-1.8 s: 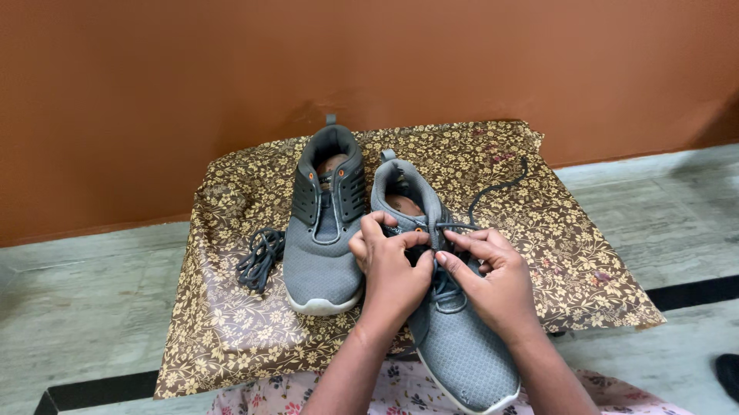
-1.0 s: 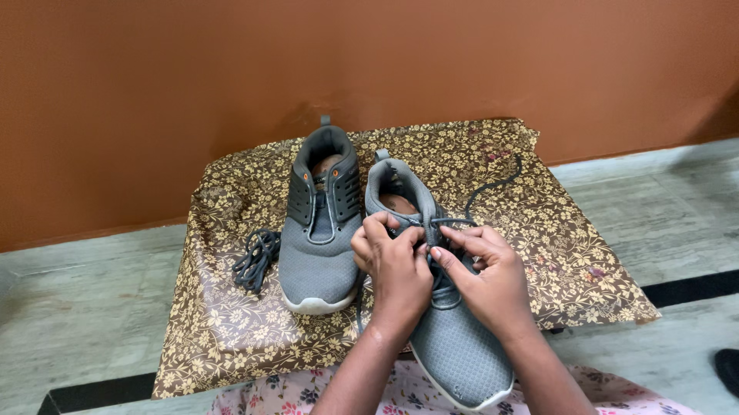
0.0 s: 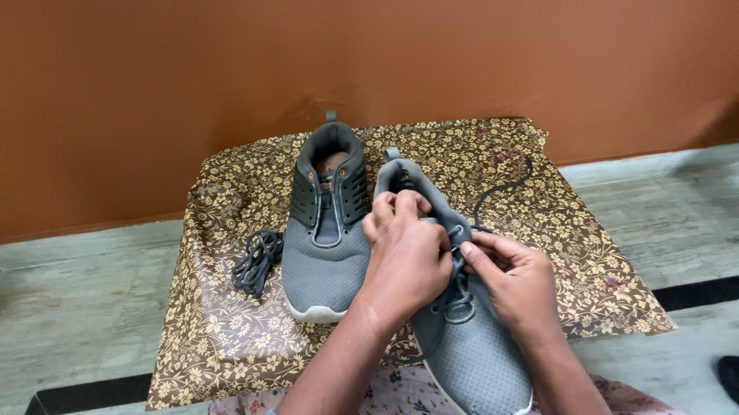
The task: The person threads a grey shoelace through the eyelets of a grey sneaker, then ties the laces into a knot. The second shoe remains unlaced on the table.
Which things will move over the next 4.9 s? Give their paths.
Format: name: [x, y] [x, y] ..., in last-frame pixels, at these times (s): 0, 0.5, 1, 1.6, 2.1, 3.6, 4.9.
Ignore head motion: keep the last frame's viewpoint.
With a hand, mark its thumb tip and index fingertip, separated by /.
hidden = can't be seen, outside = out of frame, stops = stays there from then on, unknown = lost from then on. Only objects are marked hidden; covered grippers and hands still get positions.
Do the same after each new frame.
light grey sneaker: [458, 297] [461, 295] [455, 293] [454, 288] [454, 286] [450, 280] [446, 287]
grey shoelace: [457, 267] [460, 264] [452, 269] [448, 264] [452, 258] [449, 259] [452, 241]
left hand: [448, 255]/[447, 249] [455, 248]/[447, 245] [439, 254]/[443, 248] [438, 251]/[441, 240] [443, 247]/[444, 239] [443, 240]/[447, 236] [460, 277]/[424, 208]
right hand: [468, 249]/[466, 234] [470, 248]/[472, 232] [456, 267]/[457, 239] [458, 261]/[456, 236] [471, 243]/[466, 236] [473, 235]/[464, 235] [465, 240]/[467, 228]

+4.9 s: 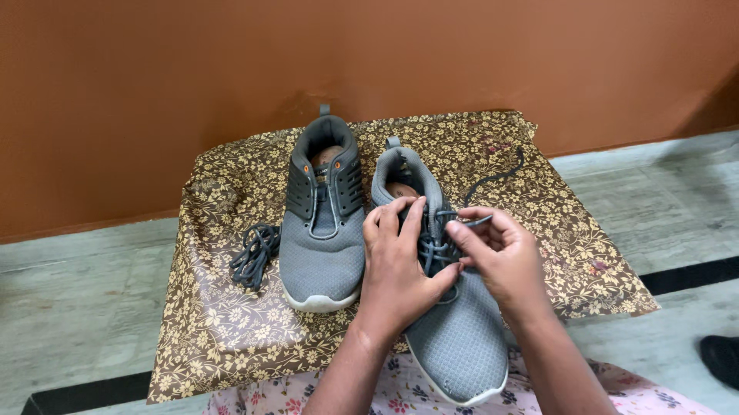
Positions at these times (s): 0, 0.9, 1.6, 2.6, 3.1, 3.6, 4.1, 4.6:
grey shoelace: [446, 233] [456, 228] [459, 225] [461, 226] [464, 218] [473, 226] [470, 219] [461, 233]
left hand: [454, 267]/[418, 200] [453, 267]/[419, 208] [451, 267]/[419, 208] [455, 261]/[405, 195] [457, 260]/[406, 196] [455, 263]/[408, 197] [465, 261]/[390, 195] [453, 262]/[405, 206]
right hand: [459, 231]/[460, 220] [495, 223]/[481, 210] [517, 201]/[515, 194] [519, 205]/[516, 193] [529, 225]/[522, 180] [542, 198]/[538, 186] [483, 238]/[492, 193] [497, 215]/[481, 227]

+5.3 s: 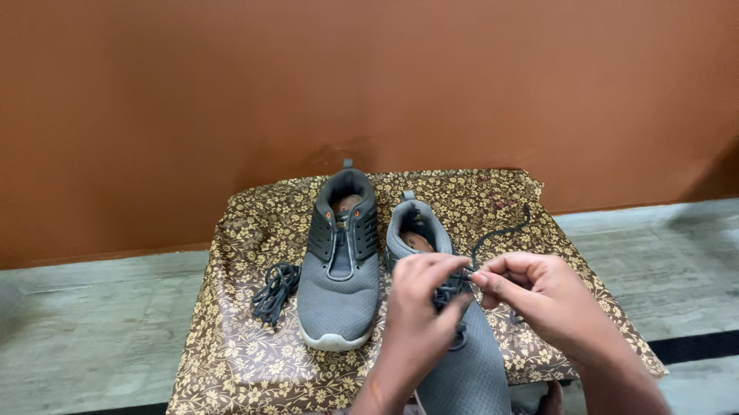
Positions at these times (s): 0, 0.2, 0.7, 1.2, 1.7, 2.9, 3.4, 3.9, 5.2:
light grey sneaker: [453, 320] [453, 320] [453, 320] [453, 320] [453, 320] [437, 314] stops
grey shoelace: [465, 276] [469, 272] [471, 240] [477, 260] [452, 307] [440, 295] [445, 292] stops
left hand: [459, 295]/[461, 266] [451, 270]/[457, 261] [395, 246]/[404, 253] [391, 257]/[393, 277] [417, 293]/[408, 291] [414, 260]/[417, 250] [416, 261]/[420, 249] [419, 260]/[421, 250] [415, 259]/[413, 245]
right hand: [481, 279]/[478, 287] [492, 286]/[496, 285] [580, 236]/[578, 227] [625, 220]/[625, 215] [484, 258]/[479, 246] [442, 252]/[437, 243] [447, 252]/[435, 243] [440, 254]/[438, 247] [437, 263]/[432, 256]

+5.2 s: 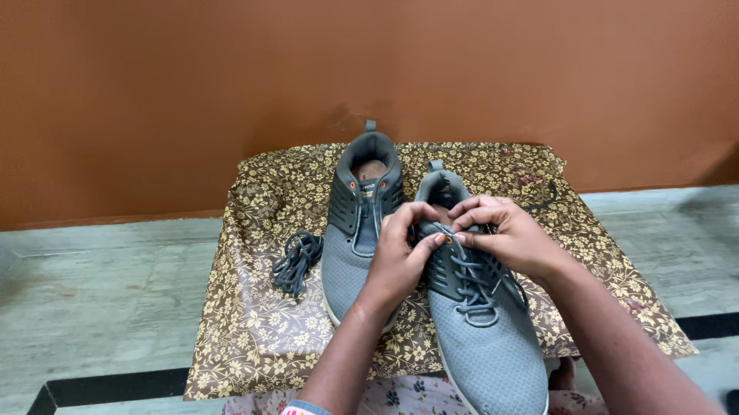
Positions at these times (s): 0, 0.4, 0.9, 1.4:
grey shoelace: [470, 271] [473, 270] [468, 250] [406, 227]
left hand: [442, 238]/[440, 223] [453, 243]/[450, 236] [399, 223]/[401, 228] [214, 182]/[221, 183]
right hand: [460, 244]/[456, 237] [467, 245]/[459, 241] [451, 277]/[469, 219] [455, 276]/[511, 208]

